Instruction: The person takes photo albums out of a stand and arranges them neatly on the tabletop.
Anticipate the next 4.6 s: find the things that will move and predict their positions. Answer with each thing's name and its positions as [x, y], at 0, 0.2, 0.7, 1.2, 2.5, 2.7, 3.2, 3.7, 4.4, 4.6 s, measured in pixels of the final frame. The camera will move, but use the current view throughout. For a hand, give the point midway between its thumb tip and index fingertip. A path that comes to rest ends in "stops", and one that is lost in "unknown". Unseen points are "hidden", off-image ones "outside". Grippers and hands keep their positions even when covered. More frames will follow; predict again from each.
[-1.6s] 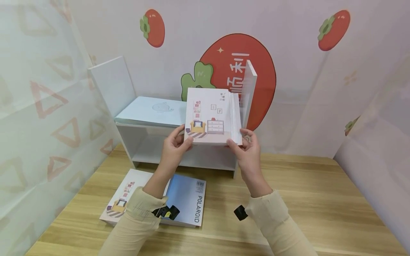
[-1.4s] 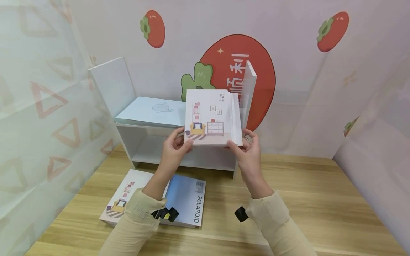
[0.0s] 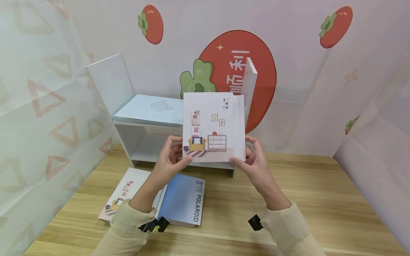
white photo album with room illustration: [213, 127] [213, 130] [214, 138] [219, 148] [225, 168] [226, 170] [227, 177] [228, 184] [230, 194] [230, 196]
left hand: [189, 150] [188, 154] [189, 163] [193, 172] [201, 189] [202, 192] [204, 197] [206, 203] [208, 212] [208, 214]
right hand: [237, 148] [237, 150] [238, 157] [241, 167] [246, 185] [247, 188] [248, 195] [249, 201] [250, 210] [249, 212]

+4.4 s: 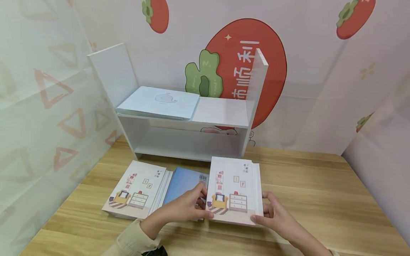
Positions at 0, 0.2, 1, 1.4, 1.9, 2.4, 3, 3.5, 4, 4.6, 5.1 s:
white photo album with room illustration: [234, 191] [234, 193] [235, 198] [235, 199] [235, 199] [235, 201] stops
left hand: [211, 209] [211, 210] [212, 215] [212, 216] [212, 216] [213, 216] [213, 216] [212, 215] [204, 205] [174, 174] [154, 152]
right hand: [254, 208] [254, 210] [253, 214] [253, 216] [253, 217] [253, 218] [260, 217] [264, 211] [261, 196] [252, 170] [242, 146]

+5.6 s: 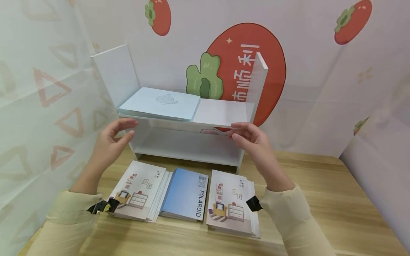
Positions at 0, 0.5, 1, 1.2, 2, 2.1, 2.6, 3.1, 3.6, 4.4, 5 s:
light blue whale photo album: [160, 103] [160, 103] [160, 103] [160, 103] [160, 107] [159, 107] [158, 107] [158, 107] [158, 109] [159, 117] [165, 123]
left hand: [133, 127] [122, 108] [126, 106] [126, 107] [122, 107] [122, 107] [123, 110] [122, 114] [122, 117] [128, 126] [134, 134]
right hand: [232, 130] [217, 119] [199, 116] [194, 116] [191, 121] [192, 121] [192, 116] [192, 118] [191, 120] [191, 120] [199, 125]

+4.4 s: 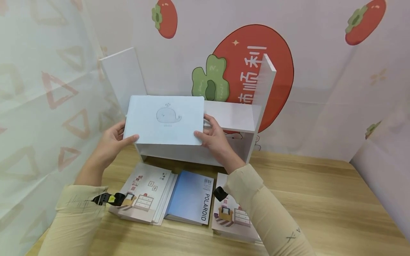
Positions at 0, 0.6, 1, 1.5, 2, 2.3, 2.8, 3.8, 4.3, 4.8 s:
light blue whale photo album: [165, 119] [171, 125] [176, 129] [183, 133] [194, 139] [201, 142] [212, 148] [241, 162] [256, 165] [275, 166]
left hand: [134, 128] [140, 136] [143, 139] [149, 142] [158, 147] [165, 150] [175, 155] [203, 164] [215, 167] [232, 168]
right hand: [197, 123] [204, 128] [211, 132] [217, 136] [230, 143] [239, 148] [249, 155] [280, 172] [296, 175] [319, 178]

